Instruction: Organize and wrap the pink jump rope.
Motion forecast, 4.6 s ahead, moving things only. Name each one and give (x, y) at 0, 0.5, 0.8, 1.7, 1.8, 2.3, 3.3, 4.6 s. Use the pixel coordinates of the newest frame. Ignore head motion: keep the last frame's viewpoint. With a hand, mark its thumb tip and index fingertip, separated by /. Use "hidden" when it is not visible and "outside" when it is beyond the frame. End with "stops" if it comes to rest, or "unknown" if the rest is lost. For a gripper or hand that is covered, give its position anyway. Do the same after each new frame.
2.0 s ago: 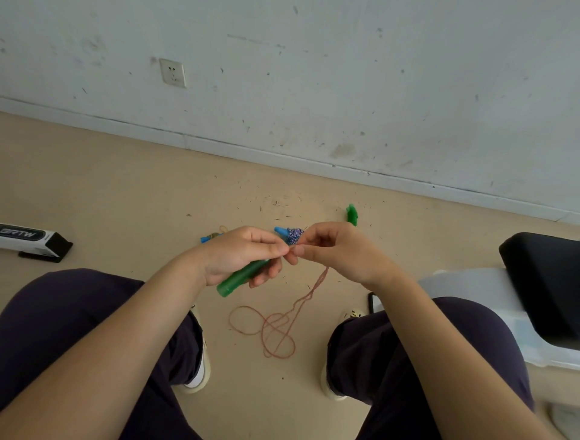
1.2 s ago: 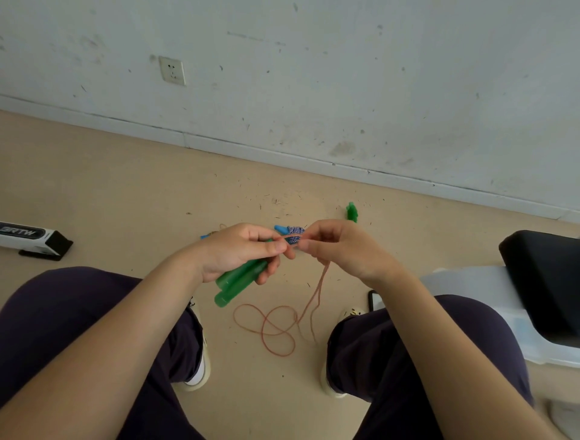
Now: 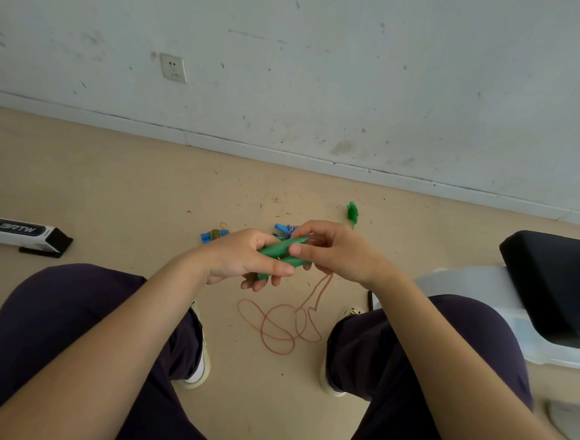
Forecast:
pink jump rope with green handles: (283, 254) (288, 246) (291, 249) (271, 233) (282, 265) (298, 268) (299, 225) (300, 264)
left hand: (296, 269)/(292, 267) (292, 266)/(283, 266) (293, 261)/(287, 265) (272, 239)/(266, 245) (280, 274)/(271, 276) (304, 263)/(301, 277) (292, 237)/(300, 245) (299, 262)/(301, 272)
right hand: (290, 246)/(289, 243) (301, 233)/(299, 233) (304, 238)/(299, 235) (300, 250)/(300, 248) (297, 247)/(297, 245) (289, 243)/(298, 238) (300, 223)/(293, 224) (297, 233)/(295, 242)

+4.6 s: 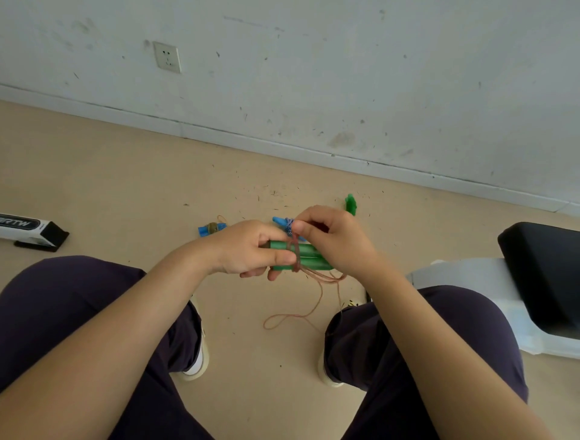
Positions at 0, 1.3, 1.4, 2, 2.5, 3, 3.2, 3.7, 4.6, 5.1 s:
pink jump rope with green handles: (297, 256) (263, 193) (269, 205) (295, 246) (292, 208) (254, 172) (256, 177) (262, 185) (298, 241) (294, 236)
left hand: (296, 254)/(298, 264) (257, 195)/(257, 207) (265, 207)/(262, 217) (293, 245)/(293, 252) (282, 209)/(286, 215) (246, 176)/(250, 184) (249, 181)/(252, 189) (255, 190)/(256, 196) (291, 243)/(295, 237) (289, 241)/(288, 257)
right hand: (294, 225)/(293, 234) (278, 223)/(279, 240) (287, 216)/(285, 228) (289, 221)/(306, 231) (296, 216)/(280, 209) (280, 226)/(278, 242) (269, 234)/(278, 254) (289, 224)/(289, 236) (290, 213)/(291, 229) (296, 223)/(295, 240)

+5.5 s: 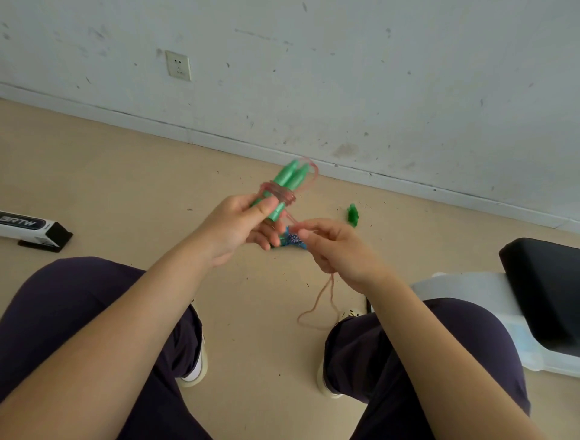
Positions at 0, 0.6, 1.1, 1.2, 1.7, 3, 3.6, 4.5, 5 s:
pink jump rope with green handles: (281, 191) (274, 202) (306, 255) (306, 256) (301, 233) (270, 196) (300, 255) (262, 184) (295, 243)
left hand: (278, 202)/(283, 218) (267, 208)/(265, 222) (296, 258)/(289, 266) (296, 259)/(288, 266) (291, 235)/(288, 244) (265, 202)/(263, 214) (290, 260)/(292, 267) (258, 193)/(257, 205) (288, 251)/(283, 257)
right hand: (298, 230)/(290, 231) (312, 221)/(312, 229) (309, 225)/(305, 233) (305, 230)/(302, 236) (306, 213)/(309, 237) (303, 219)/(297, 232) (292, 243)/(324, 228) (298, 221)/(292, 229) (315, 223)/(315, 230)

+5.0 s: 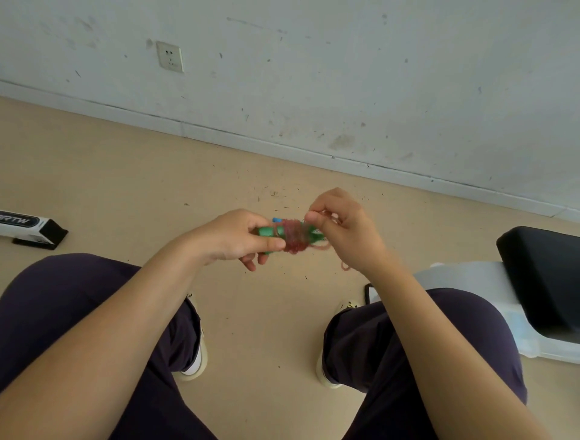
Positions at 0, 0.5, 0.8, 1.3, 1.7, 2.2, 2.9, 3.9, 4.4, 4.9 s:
pink jump rope with green handles: (291, 236) (293, 246) (285, 254) (287, 253) (274, 214) (254, 205) (269, 220) (276, 226) (267, 214) (270, 215)
left hand: (284, 244)/(278, 250) (299, 238)/(296, 248) (305, 251)/(293, 260) (304, 258)/(301, 253) (282, 205)/(285, 198) (268, 203)/(264, 197) (292, 219)/(281, 219) (293, 225)/(290, 222) (280, 212)/(276, 211) (282, 212)/(282, 210)
right hand: (311, 215)/(311, 223) (301, 219)/(300, 227) (292, 229)/(290, 236) (293, 231)/(294, 237) (293, 227)/(290, 212) (292, 221)/(297, 239) (303, 215)/(328, 235) (295, 215)/(302, 209) stops

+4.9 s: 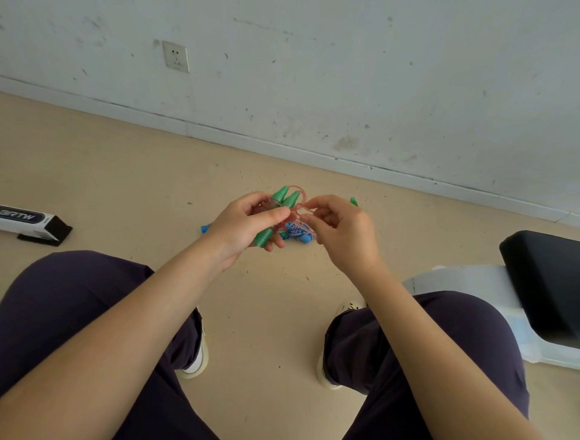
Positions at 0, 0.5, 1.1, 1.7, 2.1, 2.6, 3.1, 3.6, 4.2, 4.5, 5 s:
pink jump rope with green handles: (275, 215) (274, 211) (280, 218) (278, 221) (277, 224) (277, 232) (271, 245) (273, 252) (269, 247) (268, 244) (249, 189)
left hand: (286, 212)/(286, 209) (284, 207)/(284, 209) (291, 214)/(292, 213) (292, 220)/(288, 218) (293, 222)/(289, 220) (298, 231)/(296, 231) (286, 250)/(281, 249) (296, 257)/(283, 252) (290, 244)/(289, 242) (292, 244)/(291, 242) (271, 180)/(268, 180)
right hand: (303, 215)/(306, 208) (315, 205)/(314, 205) (319, 202)/(319, 202) (307, 210)/(305, 203) (302, 217)/(312, 216) (301, 222)/(311, 193) (326, 204)/(328, 205) (334, 197)/(341, 212) (342, 191)/(368, 207) (353, 184)/(381, 199) (325, 151)/(340, 171)

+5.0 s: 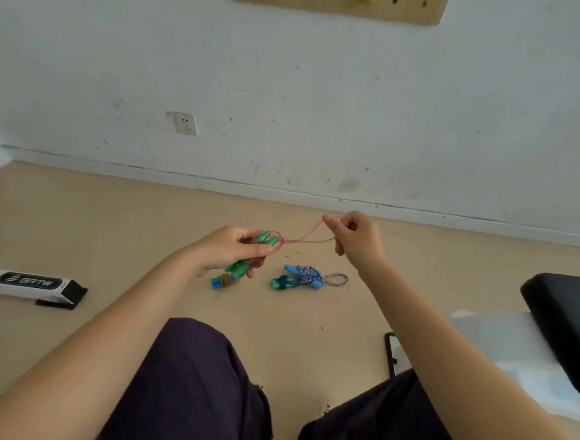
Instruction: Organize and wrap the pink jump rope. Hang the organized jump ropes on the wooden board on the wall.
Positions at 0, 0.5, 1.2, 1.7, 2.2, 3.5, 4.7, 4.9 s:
pink jump rope with green handles: (253, 256) (235, 273) (262, 216) outside outside outside outside outside
blue jump rope with green handles: (284, 282) (284, 282) (288, 218) outside outside outside outside outside
olive-yellow jump rope with blue handles: (225, 280) (245, 258) (270, 232) outside outside outside outside outside
left hand: (273, 247)/(270, 244) (243, 269)/(236, 274) (265, 198)/(268, 216) outside outside outside outside outside
right hand: (323, 214)/(339, 230) (270, 273)/(281, 268) (280, 212)/(291, 192) outside outside outside outside outside

